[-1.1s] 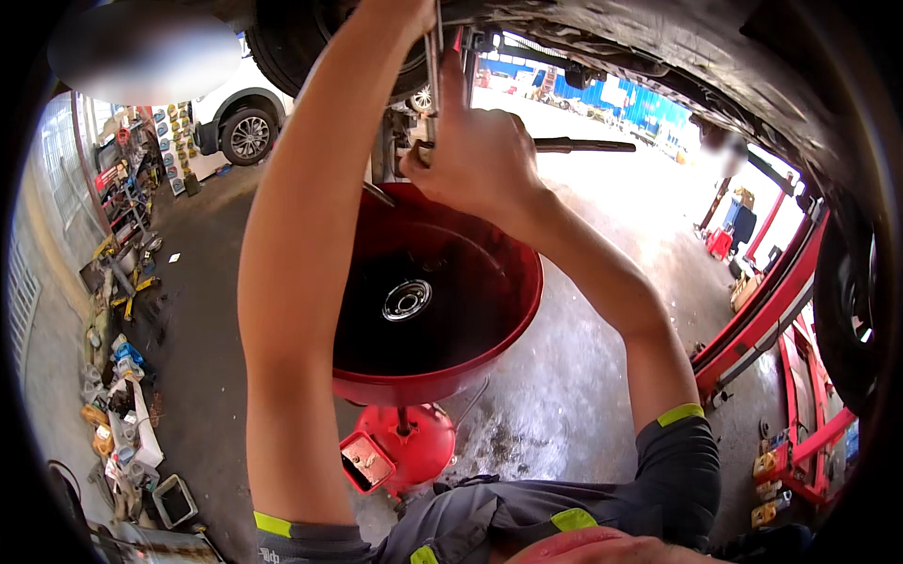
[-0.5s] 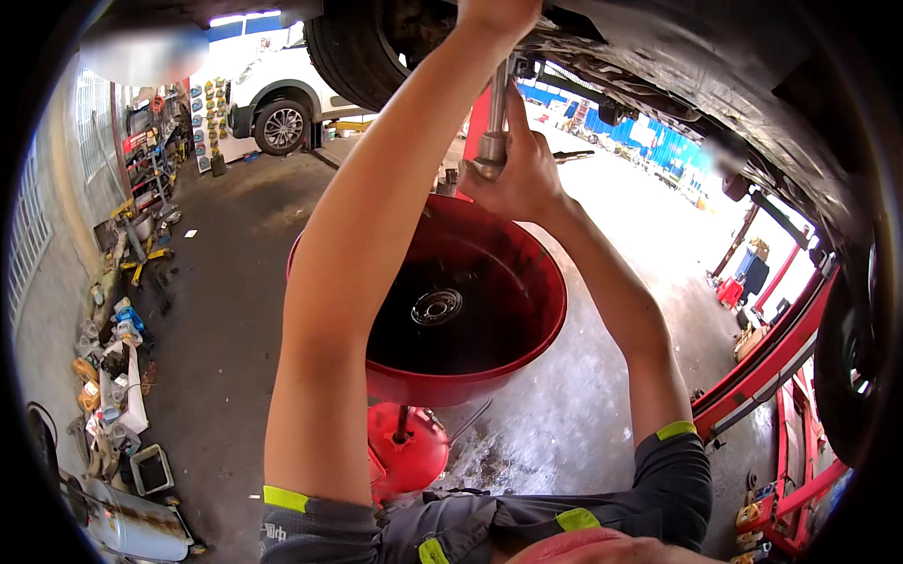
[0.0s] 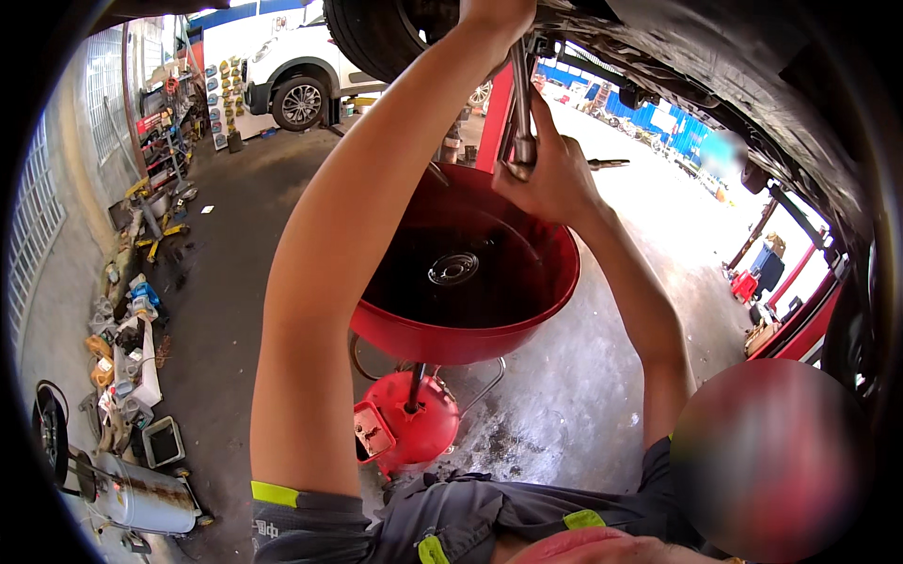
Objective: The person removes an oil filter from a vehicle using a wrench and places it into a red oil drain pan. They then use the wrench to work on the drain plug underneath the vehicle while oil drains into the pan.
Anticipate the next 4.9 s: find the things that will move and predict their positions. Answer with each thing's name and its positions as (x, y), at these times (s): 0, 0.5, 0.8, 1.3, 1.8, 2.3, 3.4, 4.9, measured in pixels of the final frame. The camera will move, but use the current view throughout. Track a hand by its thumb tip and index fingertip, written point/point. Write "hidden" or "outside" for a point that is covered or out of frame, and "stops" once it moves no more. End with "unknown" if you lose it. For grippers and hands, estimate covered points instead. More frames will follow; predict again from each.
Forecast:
ratchet wrench with extension and oil filter cup: (522, 113) (731, 295) (655, 431) (537, 473) (463, 490) (468, 478) (375, 511) (609, 338)
left hand: outside (158, 291)/(168, 267) (246, 449)/(253, 447) (477, 479)/(484, 487) (466, 488)/(466, 497) (468, 480)/(463, 486) (368, 521)/(349, 517) (623, 358)/(621, 376)
right hand: (498, 168)/(530, 89) (714, 333)/(704, 318) (653, 412)/(648, 424) (522, 497)/(532, 480) outside/(518, 558) outside outside (621, 384)/(619, 372)

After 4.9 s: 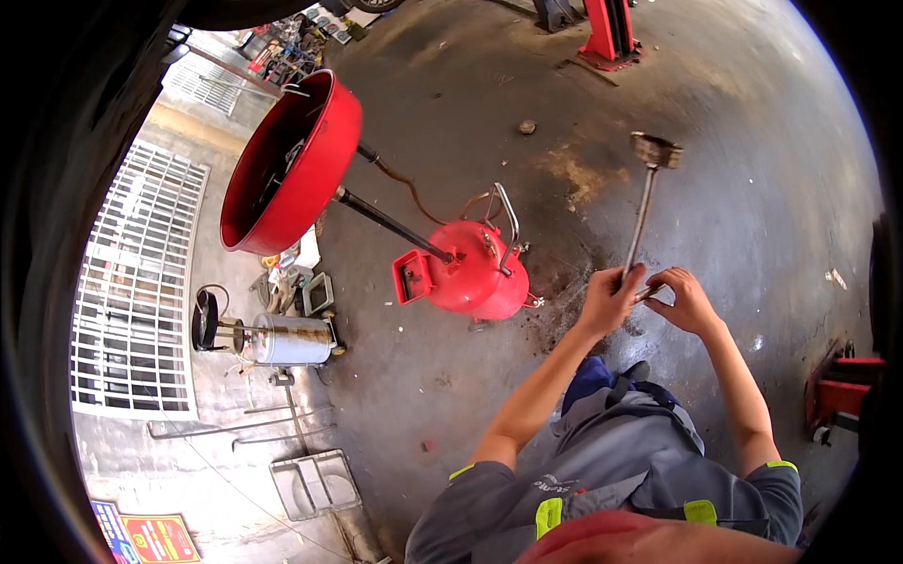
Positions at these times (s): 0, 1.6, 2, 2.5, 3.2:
ratchet wrench with extension and oil filter cup: (639, 226) (529, 228) (563, 177) (564, 247) (543, 265)
left hand: (638, 267)/(632, 293) (555, 205)/(550, 207) (579, 179)/(576, 173) (591, 237)/(581, 227) (541, 253)/(539, 253)
right hand: (650, 305)/(654, 286) (662, 13)/outside (622, 236)/(595, 200) (621, 313)/(616, 293) (582, 304)/(593, 286)

